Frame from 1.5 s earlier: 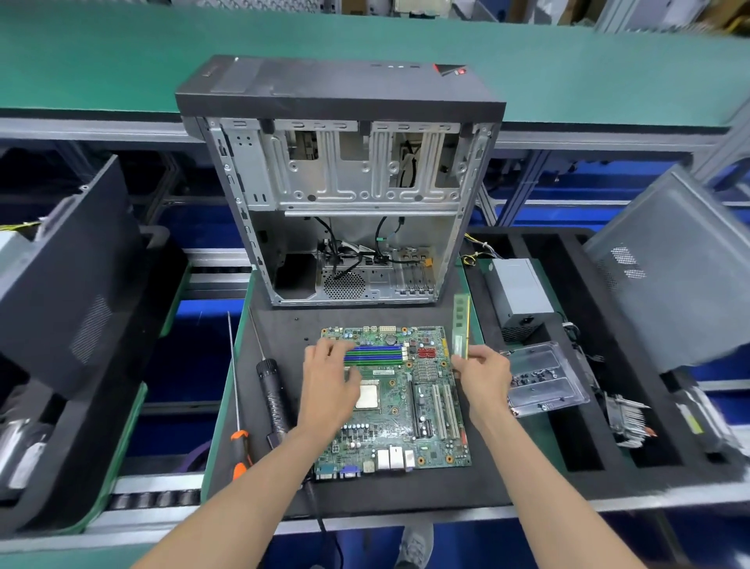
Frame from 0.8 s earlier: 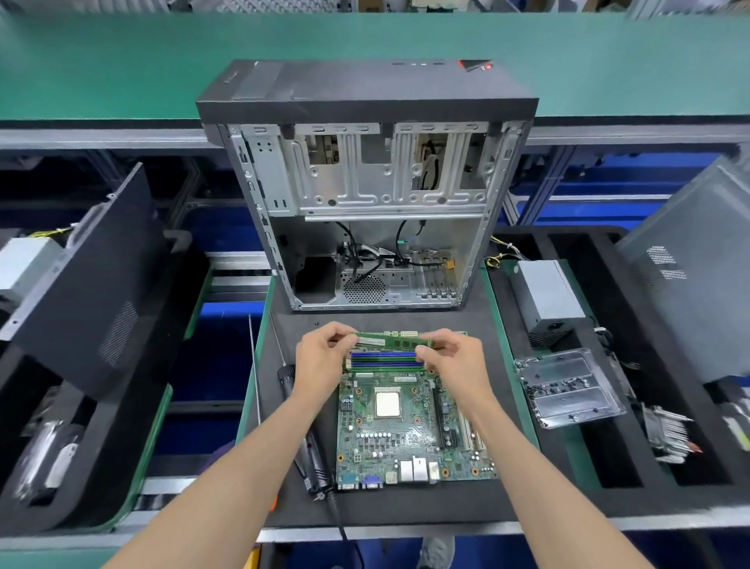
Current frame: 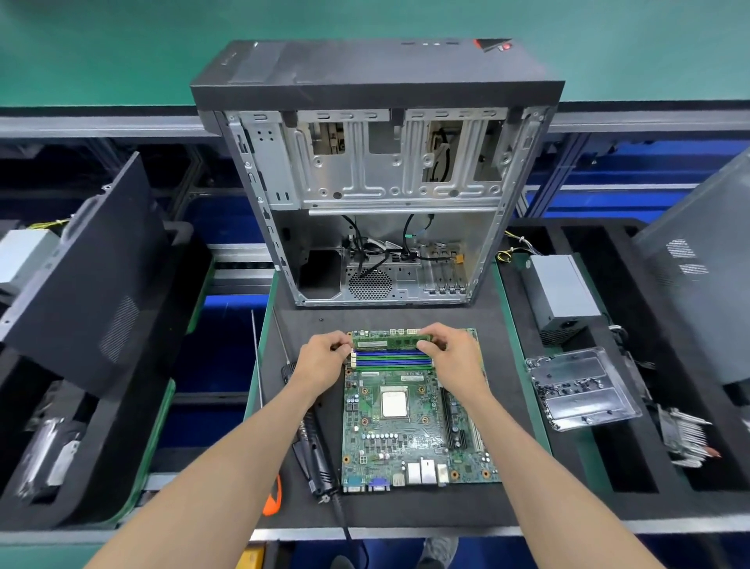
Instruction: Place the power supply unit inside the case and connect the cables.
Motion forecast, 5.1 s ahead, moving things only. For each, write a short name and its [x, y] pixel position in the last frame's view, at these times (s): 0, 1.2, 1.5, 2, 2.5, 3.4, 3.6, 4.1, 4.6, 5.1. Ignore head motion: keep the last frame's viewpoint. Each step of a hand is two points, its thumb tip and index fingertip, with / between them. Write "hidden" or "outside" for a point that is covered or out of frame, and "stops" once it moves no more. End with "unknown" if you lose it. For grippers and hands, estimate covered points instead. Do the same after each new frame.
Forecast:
left hand: [344, 343]/[353, 348] [356, 339]/[362, 340] [357, 340]/[363, 339] [358, 342]/[363, 343] [370, 339]/[363, 341] [368, 339]/[349, 341] [370, 340]/[349, 342] [370, 342]/[349, 341] [370, 341]/[350, 340] [367, 338]/[374, 337]
right hand: [422, 340]/[417, 339] [435, 336]/[431, 338] [436, 338]/[432, 343] [432, 341]/[429, 345] [424, 340]/[428, 345] [423, 340]/[427, 346] [422, 341]/[427, 347] [423, 340]/[431, 344] [423, 338]/[437, 344] [434, 357]/[437, 348]

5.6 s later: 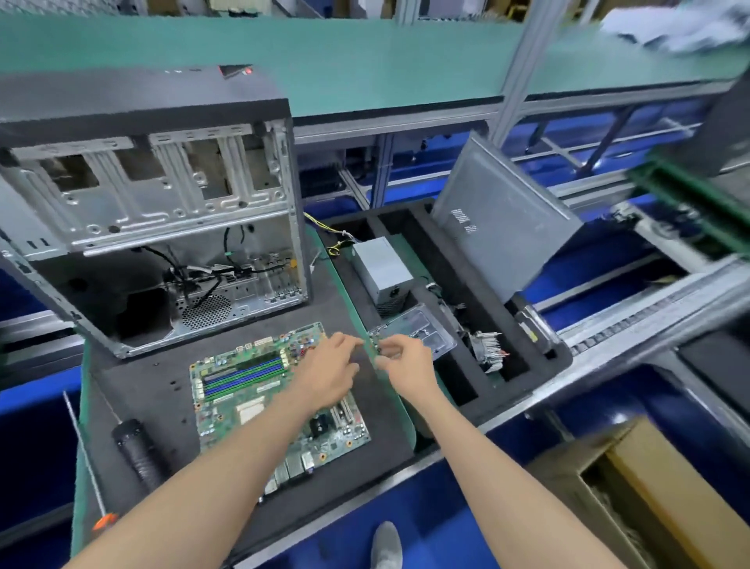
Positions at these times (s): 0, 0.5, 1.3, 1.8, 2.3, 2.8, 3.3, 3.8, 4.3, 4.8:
CPU cooler with black fan: [486, 350] [492, 340] [496, 301] [368, 295] [225, 328] [246, 330] [229, 345] [237, 365] [243, 364] [249, 377]
left hand: [354, 361]/[361, 337] [425, 342]/[429, 319] [438, 313]/[436, 296] [358, 293]/[351, 278] [206, 308]/[217, 308] [197, 323]/[205, 337] [205, 334]/[212, 335] [172, 349]/[201, 350] [179, 395]/[183, 369] [190, 401]/[191, 392]
right hand: [378, 360]/[380, 345] [489, 349]/[505, 337] [486, 297]/[512, 298] [380, 291]/[392, 293] [270, 293]/[280, 310] [233, 320]/[252, 319] [263, 340]/[271, 322] [238, 408]/[212, 339] [241, 408]/[221, 336] [245, 417]/[233, 348]

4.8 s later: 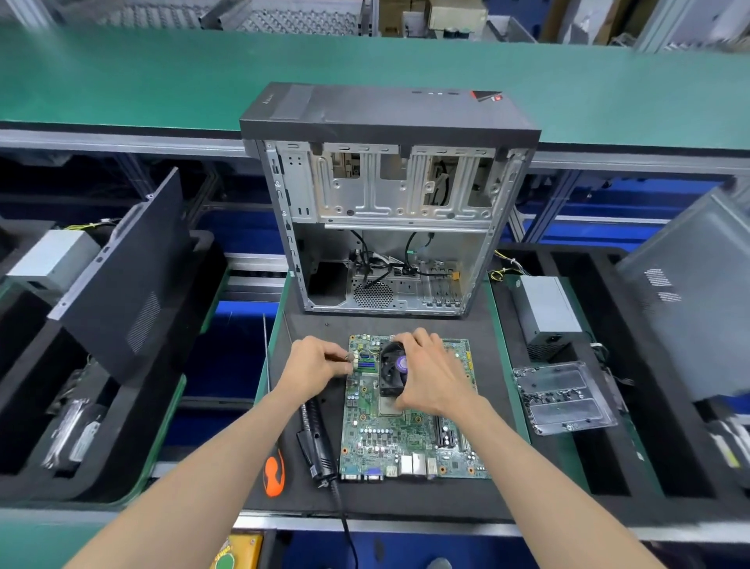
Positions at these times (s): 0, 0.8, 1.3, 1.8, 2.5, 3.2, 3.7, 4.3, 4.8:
CPU cooler with black fan: [401, 367] [398, 375] [398, 375] [399, 374] [396, 376] [388, 390] [388, 395] [393, 394] [397, 396]
left hand: [349, 367]/[352, 360] [344, 383]/[344, 379] [346, 380]/[347, 380] [345, 377]/[347, 377] [345, 381]/[343, 379] [344, 383]/[343, 381] [345, 381]/[345, 378] [385, 420]/[379, 368] [386, 420]/[370, 381]
right hand: [391, 401]/[396, 337] [395, 405]/[394, 345] [393, 406]/[396, 346] [394, 401]/[397, 343] [393, 408]/[392, 346] [382, 425]/[387, 363] [379, 428]/[386, 371] [389, 422]/[387, 367] [407, 422]/[414, 364]

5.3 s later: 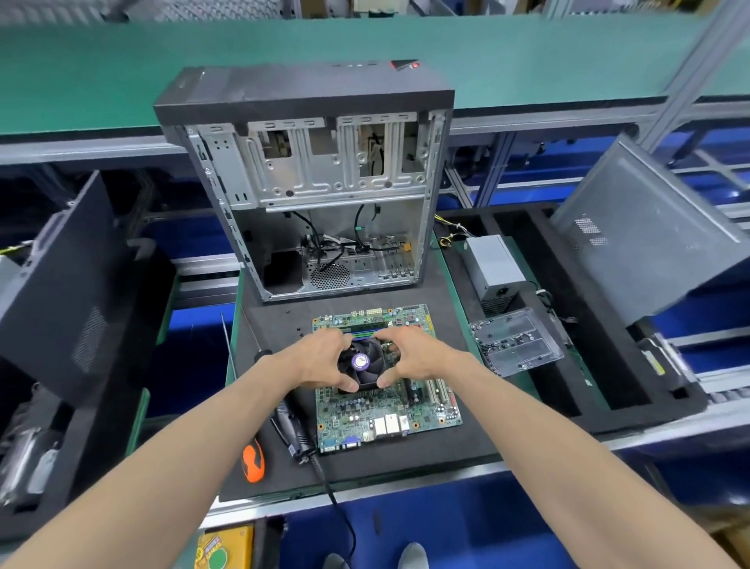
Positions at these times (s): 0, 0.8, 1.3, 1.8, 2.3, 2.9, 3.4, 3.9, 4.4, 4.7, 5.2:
black corded electric screwdriver: [284, 409] [284, 409] [284, 407] [282, 402] [278, 374] [281, 264] [287, 242] [304, 240] [319, 242] [315, 249] [320, 257]
left hand: [355, 387]/[332, 358] [357, 382]/[345, 323] [273, 377]/[255, 390] [285, 376]/[268, 391] [264, 342]/[250, 361] [303, 326]/[300, 307] [301, 356]/[307, 350] [317, 353]/[322, 355] [308, 359]/[326, 355] [332, 362]/[326, 355] [331, 361]/[326, 358]
right hand: [377, 384]/[375, 331] [377, 384]/[369, 335] [317, 392]/[288, 379] [321, 400]/[290, 385] [315, 378]/[264, 364] [249, 276]/[267, 259] [274, 193]/[273, 196] [292, 200]/[293, 213] [289, 228]/[301, 244] [287, 238]/[301, 252] [291, 246]/[300, 259]

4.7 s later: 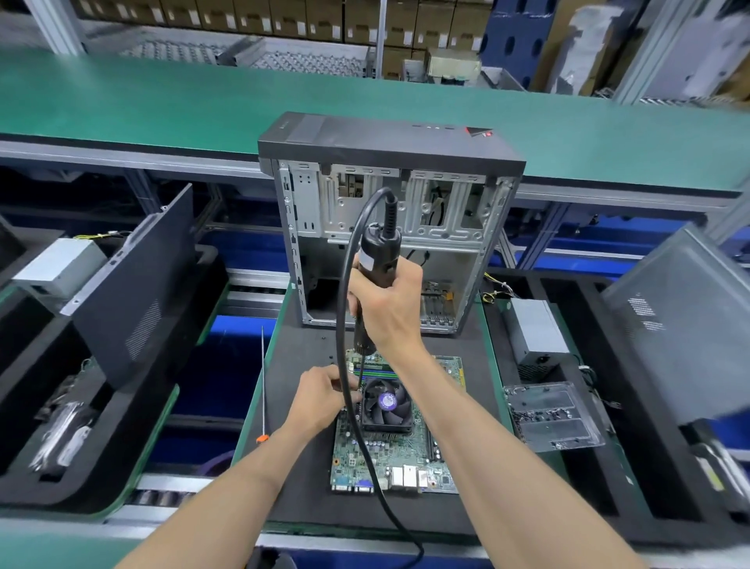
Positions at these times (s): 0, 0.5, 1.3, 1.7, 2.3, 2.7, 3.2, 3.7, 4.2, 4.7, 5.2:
black corded electric screwdriver: [375, 287] [378, 295] [350, 293] [379, 291] [473, 319] [472, 327] [478, 333] [468, 334] [451, 332] [457, 329] [458, 328]
left hand: [359, 397]/[355, 389] [359, 396]/[354, 392] [357, 397]/[351, 390] [344, 390]/[351, 387] [417, 433]/[422, 422] [416, 434]/[421, 426] stops
right hand: [351, 272]/[360, 287] [351, 280]/[357, 293] [325, 302]/[330, 301] [354, 300]/[344, 286] [435, 313]/[429, 304] [438, 319]/[430, 313] [441, 327]/[436, 317] [428, 334]/[434, 332] [423, 351]/[405, 332] [428, 348]/[415, 331] [429, 348]/[419, 333]

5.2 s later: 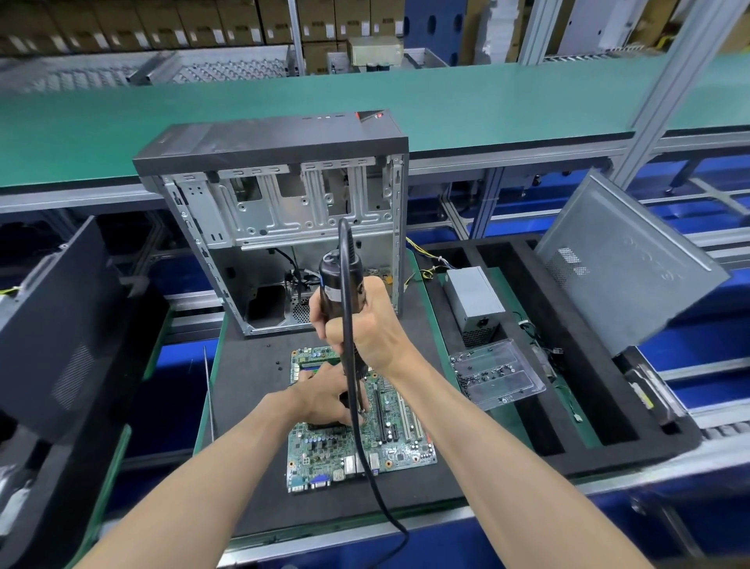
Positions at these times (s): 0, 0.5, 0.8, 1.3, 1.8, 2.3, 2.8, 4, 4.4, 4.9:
black corded electric screwdriver: [346, 310] [346, 310] [345, 310] [370, 295] [360, 278] [344, 284] [348, 284] [343, 282] [330, 287] [299, 288]
left hand: [362, 422]/[367, 412] [362, 421]/[367, 410] [362, 419]/[367, 407] [363, 423]/[360, 383] [360, 417]/[356, 376] [363, 417]/[359, 374] [363, 415]/[356, 380] [361, 416]/[351, 366] [304, 430]/[305, 418] [305, 427]/[303, 421]
right hand: [329, 334]/[318, 322] [329, 333]/[319, 321] [329, 335]/[322, 325] [345, 311]/[333, 296] [337, 290]/[335, 282] [329, 304]/[313, 291] [332, 304]/[317, 289] [325, 300]/[311, 287] [311, 306]/[295, 296] [279, 317]/[259, 294]

